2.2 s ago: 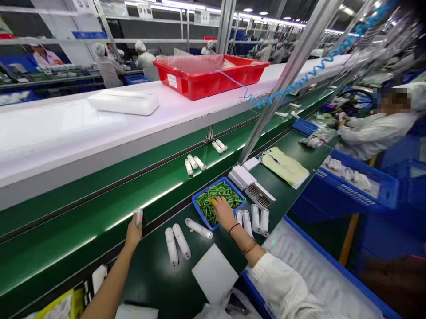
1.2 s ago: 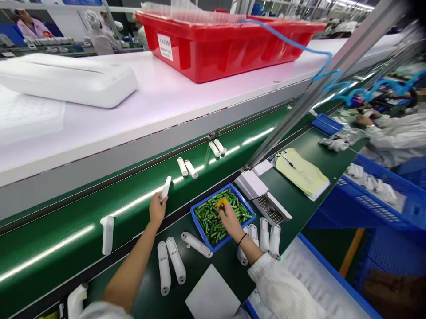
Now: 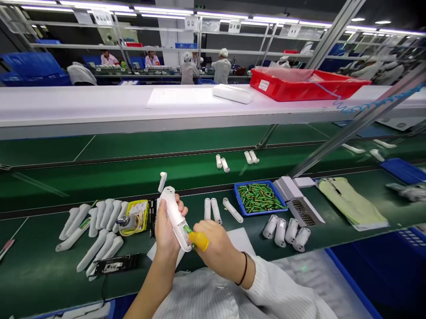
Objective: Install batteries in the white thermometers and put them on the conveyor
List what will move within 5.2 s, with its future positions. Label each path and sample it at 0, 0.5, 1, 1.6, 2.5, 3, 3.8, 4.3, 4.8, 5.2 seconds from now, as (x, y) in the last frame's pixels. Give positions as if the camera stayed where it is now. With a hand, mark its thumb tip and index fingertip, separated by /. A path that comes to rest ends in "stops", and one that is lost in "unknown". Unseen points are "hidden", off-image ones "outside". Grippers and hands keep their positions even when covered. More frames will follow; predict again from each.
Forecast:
white thermometer: (176, 218) (170, 230) (174, 221) (190, 197) (177, 173) (163, 175) stops
white thermometer: (218, 161) (218, 161) (218, 161) (218, 161) (218, 161) (207, 173) (183, 198) (180, 207) (176, 210) (172, 225)
white thermometer: (225, 165) (225, 165) (225, 165) (225, 165) (225, 165) (203, 190) (189, 207) (185, 212) stops
pair of green batteries: (188, 230) (186, 239) hidden hidden hidden hidden hidden hidden hidden hidden
pair of green batteries: hidden hidden hidden hidden hidden hidden hidden hidden (246, 193) (220, 211)
left hand: (164, 197)/(173, 193) (160, 201)/(170, 201) (159, 202)/(172, 201) (189, 198)/(189, 189) (177, 180)/(174, 174) (198, 175)/(194, 174) (182, 223)/(179, 219) (175, 220)/(173, 218) (147, 207)/(148, 198) (159, 201)/(164, 187)
right hand: (191, 237)/(192, 245) (196, 228)/(193, 232) (185, 230)/(185, 229) (203, 213)/(196, 208) (224, 169)/(226, 166) (217, 162)/(219, 160) (227, 198)/(229, 198) (241, 197)/(243, 194) (238, 190)/(240, 188) (218, 204)/(218, 202)

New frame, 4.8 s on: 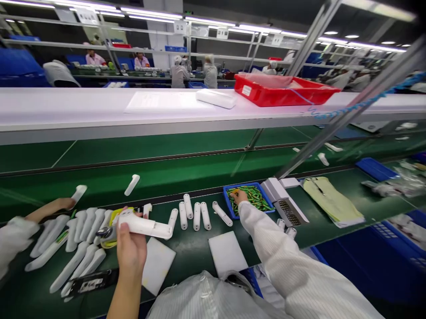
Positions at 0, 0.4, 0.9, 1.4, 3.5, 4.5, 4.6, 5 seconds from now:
white thermometer: (144, 226) (144, 239) (137, 243) (141, 249) hidden (117, 180) stops
white thermometer: (172, 221) (172, 221) (172, 221) (172, 221) (172, 221) (160, 213) (159, 214) (162, 225)
pair of green batteries: (234, 197) (205, 217) (162, 246) (163, 254) hidden hidden hidden hidden
pair of green batteries: hidden hidden hidden hidden hidden (216, 206) (211, 213) (173, 237)
left hand: (127, 218)/(129, 208) (138, 212)/(144, 196) (128, 214)/(134, 195) (132, 218)/(142, 200) unknown
right hand: (226, 193)/(228, 191) (202, 211)/(204, 208) (162, 261)/(159, 257) (164, 257)/(168, 245) (236, 201)/(236, 198) (216, 194)/(216, 199) (208, 202)/(208, 204) (174, 247)/(178, 248)

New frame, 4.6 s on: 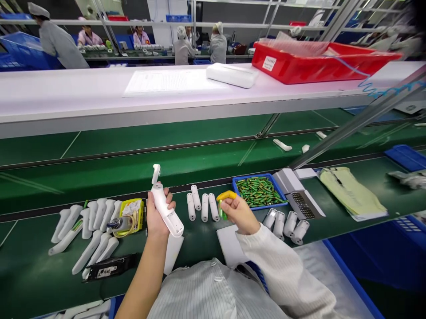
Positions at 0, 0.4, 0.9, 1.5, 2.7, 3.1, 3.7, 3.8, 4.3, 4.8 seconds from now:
white thermometer: (167, 211) (171, 228) (161, 249) (161, 247) (186, 202) (173, 175) (160, 173) stops
white thermometer: (191, 206) (191, 206) (191, 206) (191, 206) (191, 206) (191, 206) (191, 203) (189, 204) (173, 215) (176, 236)
pair of green batteries: (223, 212) (184, 242) (178, 259) (180, 268) hidden hidden hidden hidden hidden hidden
pair of green batteries: hidden hidden hidden hidden hidden hidden hidden (249, 187) (207, 215) (192, 259)
left hand: (152, 191)/(162, 185) (154, 200)/(164, 195) (146, 216)/(161, 209) (140, 217)/(154, 212) (180, 194)/(188, 193) (177, 177)/(175, 174) (198, 218)/(198, 215) (193, 219)/(194, 218) (157, 194)/(166, 186) (158, 214)/(170, 203)
right hand: (220, 201)/(219, 200) (186, 254)/(190, 254) (175, 272)/(186, 259) (174, 253)/(179, 248) (211, 208)/(203, 214) (240, 191)/(242, 188) unknown

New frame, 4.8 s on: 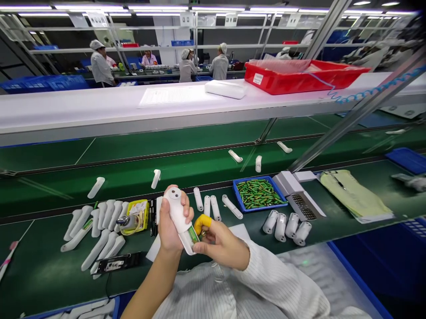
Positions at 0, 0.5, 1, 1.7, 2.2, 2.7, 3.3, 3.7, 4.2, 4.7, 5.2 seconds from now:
white thermometer: (180, 219) (180, 216) (185, 201) (189, 206) (181, 180) (163, 179) stops
white thermometer: (235, 156) (235, 156) (235, 156) (235, 156) (235, 156) (231, 129) (217, 136) (200, 151) (166, 186) (151, 211) (155, 209)
pair of green batteries: hidden hidden hidden hidden hidden hidden (249, 181) (208, 201) (189, 219) (185, 225) hidden
left hand: (166, 196)/(175, 189) (162, 194)/(169, 187) (162, 189)/(173, 183) (190, 191)/(196, 188) (187, 179)/(186, 173) (214, 166)/(212, 161) (187, 173)/(184, 172) (167, 172)/(176, 167) (159, 185)/(172, 179) (149, 190)/(161, 183) (139, 192)/(159, 189)
right hand: (189, 249)/(196, 237) (198, 218)/(202, 219) (196, 224)/(193, 207) (208, 203)/(198, 211) (249, 191)/(250, 188) (250, 192)/(248, 193) (246, 177)/(246, 181) (219, 202)/(214, 207) (194, 226)/(193, 220) (192, 219)/(200, 230) (177, 233)/(178, 213)

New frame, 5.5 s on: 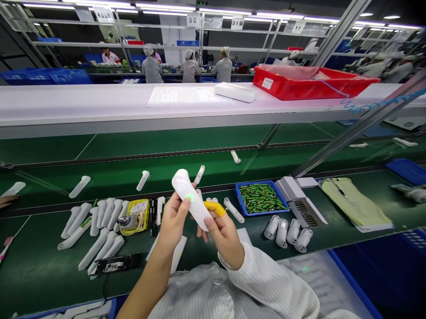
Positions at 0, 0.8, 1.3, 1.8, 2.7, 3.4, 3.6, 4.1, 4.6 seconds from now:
white thermometer: (192, 200) (197, 162) (134, 185) stops
white thermometer: (200, 175) (200, 175) (191, 165) (194, 174) (200, 209) (184, 223) (186, 223) (189, 212) (197, 203)
pair of green batteries: hidden hidden hidden (250, 191) (201, 224) (198, 230) (199, 232) hidden hidden
left hand: (190, 196)/(193, 185) (183, 179)/(182, 180) (188, 175)/(185, 169) (188, 178)/(187, 176) (189, 195)/(203, 207) (174, 204)/(186, 203) (177, 206)/(188, 203) (184, 206)/(182, 196) (195, 202)/(195, 192)
right hand: (206, 214)/(199, 207) (243, 195)/(242, 194) (240, 198)/(240, 196) (246, 180)/(246, 189) (197, 232)/(202, 227) (204, 236)/(202, 234) (208, 228)/(203, 219) (197, 239)/(197, 216) (208, 219)/(202, 210)

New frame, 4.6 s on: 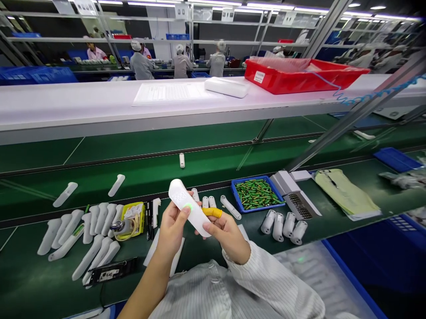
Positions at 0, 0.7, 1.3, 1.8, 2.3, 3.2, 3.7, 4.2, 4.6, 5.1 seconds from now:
white thermometer: (190, 208) (174, 187) (106, 184) stops
white thermometer: (182, 160) (182, 160) (170, 164) (172, 164) (186, 197) (167, 222) (172, 224) (175, 225) (185, 212) (197, 191)
pair of green batteries: hidden hidden hidden (248, 193) (236, 191) (181, 228) (187, 234) (190, 228) hidden hidden
left hand: (188, 206)/(188, 194) (176, 183)/(175, 182) (171, 168)/(167, 164) (165, 168)/(158, 165) (175, 184)/(180, 178) (152, 202)/(158, 193) (160, 202)/(165, 194) (161, 205)/(165, 199) (186, 209)/(188, 197) (189, 189)/(195, 189)
right hand: (202, 223)/(196, 213) (240, 190)/(236, 189) (246, 192)/(245, 190) (245, 192)/(247, 192) (237, 185)/(237, 190) (181, 252)/(182, 236) (204, 220)/(205, 216) (191, 244)/(188, 225) (202, 229)/(196, 219) (212, 207)/(206, 209)

